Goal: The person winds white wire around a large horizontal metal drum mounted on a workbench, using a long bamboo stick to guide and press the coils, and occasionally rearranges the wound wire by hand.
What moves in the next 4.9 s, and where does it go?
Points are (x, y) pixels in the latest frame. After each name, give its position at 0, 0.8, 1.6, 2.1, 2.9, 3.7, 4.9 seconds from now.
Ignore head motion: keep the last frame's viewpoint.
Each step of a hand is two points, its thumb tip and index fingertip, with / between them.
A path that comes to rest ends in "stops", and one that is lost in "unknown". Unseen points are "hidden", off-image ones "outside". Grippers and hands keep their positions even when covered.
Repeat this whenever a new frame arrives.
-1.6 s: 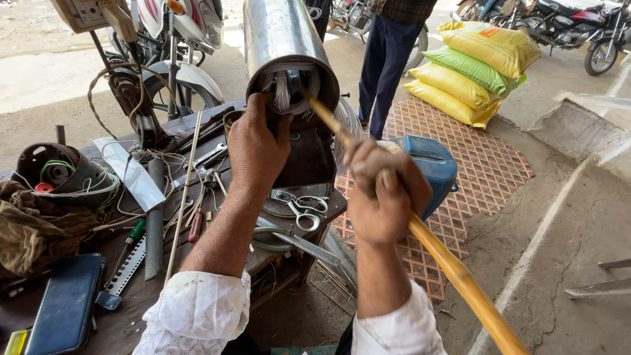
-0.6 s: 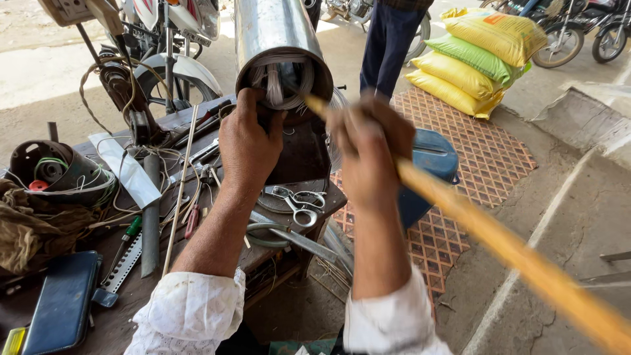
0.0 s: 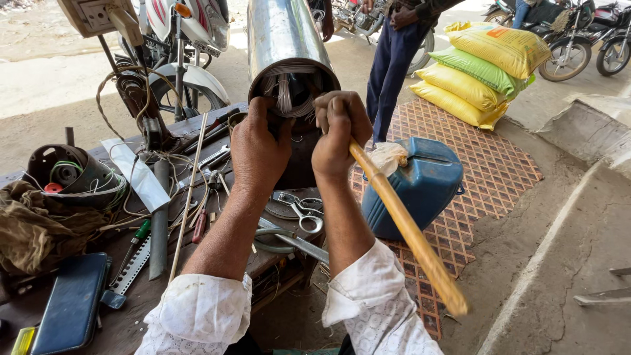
long bamboo stick: (389, 199) (428, 164) (386, 210) (340, 230) (382, 224) (423, 205) (416, 244)
left hand: (290, 119)/(272, 104) (292, 120)/(274, 105) (289, 120)/(273, 106) (288, 127)/(273, 111) (288, 124)/(271, 112) (289, 127)/(271, 108) (296, 136)/(281, 106)
right hand: (339, 103)/(324, 109) (318, 66)/(309, 87) (335, 113)/(321, 113) (295, 137)/(294, 138) (341, 157)/(322, 158) (355, 114)/(336, 116) (351, 162)/(331, 170)

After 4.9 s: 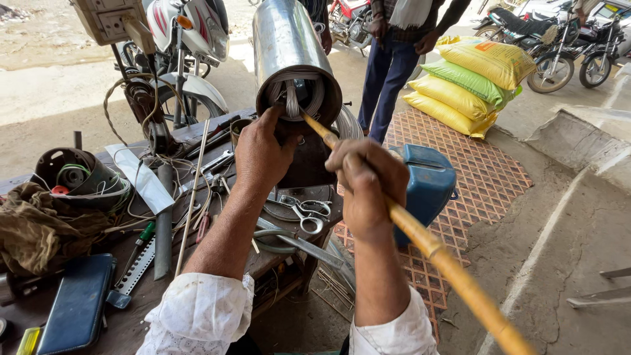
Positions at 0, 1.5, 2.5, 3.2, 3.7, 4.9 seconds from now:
long bamboo stick: (414, 230) (394, 186) (418, 188) (414, 187) (397, 231) (401, 187)
right hand: (353, 156)/(335, 164) (313, 93)/(303, 95) (347, 118)/(336, 115) (341, 105)/(328, 105) (354, 183)/(342, 181) (342, 124)/(332, 123)

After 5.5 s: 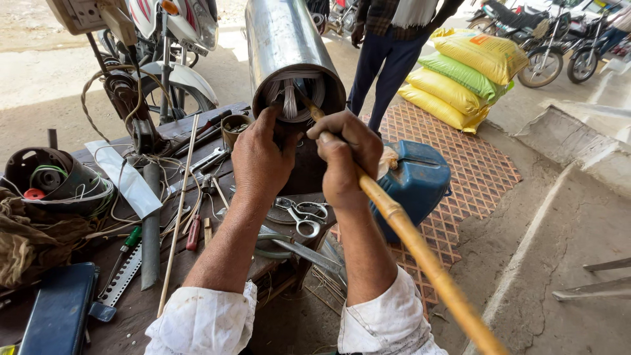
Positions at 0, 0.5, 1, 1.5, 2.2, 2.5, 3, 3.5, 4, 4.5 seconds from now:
long bamboo stick: (394, 214) (412, 252) (414, 219) (404, 188) (444, 221) (430, 218) (400, 215) (441, 247) (464, 209) (432, 214)
left hand: (295, 134)/(279, 108) (296, 132)/(278, 105) (296, 133)/(277, 107) (297, 134)/(278, 110) (292, 133)/(274, 107) (291, 133)/(273, 107) (294, 133)/(275, 107) (295, 134)/(286, 126) (311, 151)/(306, 136) (314, 156)/(307, 146)
right hand: (329, 133)/(316, 135) (367, 195)/(356, 193) (358, 155)/(344, 156) (323, 93)/(311, 98) (377, 146)/(362, 143) (364, 139)/(347, 141) (334, 131)/(319, 138) (398, 189)/(374, 187) (403, 137)/(386, 132) (399, 153)/(380, 153)

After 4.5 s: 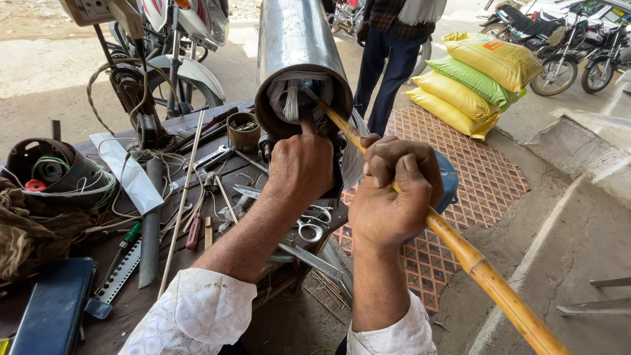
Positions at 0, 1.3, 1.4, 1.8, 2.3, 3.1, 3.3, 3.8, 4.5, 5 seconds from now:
long bamboo stick: (442, 229) (423, 244) (421, 243) (432, 220) (437, 210) (456, 213) (439, 209) (432, 216) (452, 219) (457, 217)
left hand: (319, 159)/(312, 148) (320, 162)/(312, 152) (321, 160)/(313, 150) (322, 164)/(312, 152) (322, 149)/(316, 147) (311, 163)/(305, 156) (313, 163)/(307, 155) (317, 156)/(312, 149) (309, 166)/(301, 154) (308, 165)/(299, 153)
right hand: (409, 162)/(389, 162) (400, 187)/(378, 180) (398, 185)/(375, 180) (387, 136)/(363, 140) (351, 105)/(335, 115) (388, 144)/(361, 140) (377, 134)/(353, 134) (344, 109)/(329, 115) (372, 122)/(356, 123) (385, 127)/(364, 128)

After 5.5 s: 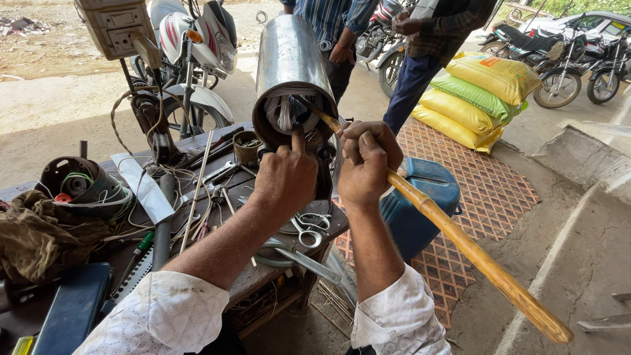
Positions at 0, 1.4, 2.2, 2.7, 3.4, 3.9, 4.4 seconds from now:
long bamboo stick: (437, 217) (438, 215) (414, 226) (420, 229) (397, 207) (396, 217) (399, 213)
left hand: (303, 174)/(295, 165) (311, 169)/(302, 158) (311, 167)/(305, 160) (308, 171)/(298, 164) (312, 170)/(302, 159) (312, 167)/(307, 161) (313, 164)/(308, 159)
right hand: (369, 138)/(353, 140) (358, 139)/(340, 146) (387, 176)/(364, 181) (409, 189)/(381, 186) (369, 159)/(347, 165) (318, 114)/(309, 127) (336, 137)/(325, 144)

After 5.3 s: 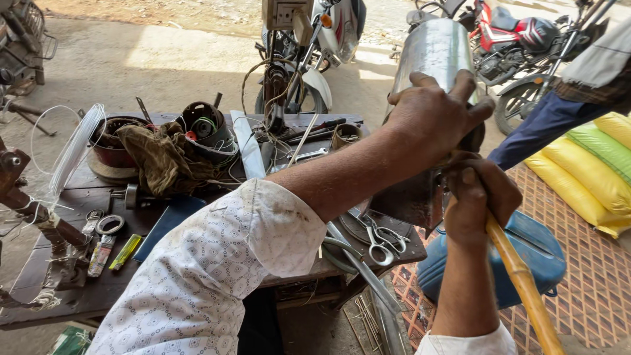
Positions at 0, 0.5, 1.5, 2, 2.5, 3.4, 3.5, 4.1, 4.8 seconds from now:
long bamboo stick: (513, 264) (504, 252) (513, 242) (505, 233) (502, 236) (506, 244) (508, 245) (472, 292) (452, 267)
left hand: (450, 138)/(491, 97) (455, 125)/(491, 97) (467, 120)/(494, 92) (465, 117)/(495, 95) (466, 119)/(497, 95) (465, 119)/(493, 97) (467, 117)/(498, 95) (402, 134)/(467, 88) (428, 128)/(468, 80)
right hand: (472, 171)/(455, 169) (479, 188)/(460, 184) (465, 162)/(450, 157) (461, 156)/(449, 156) (459, 162)/(447, 157) (458, 159)/(445, 158) (455, 148)/(446, 156) (431, 212)/(427, 208) (416, 195)/(416, 189)

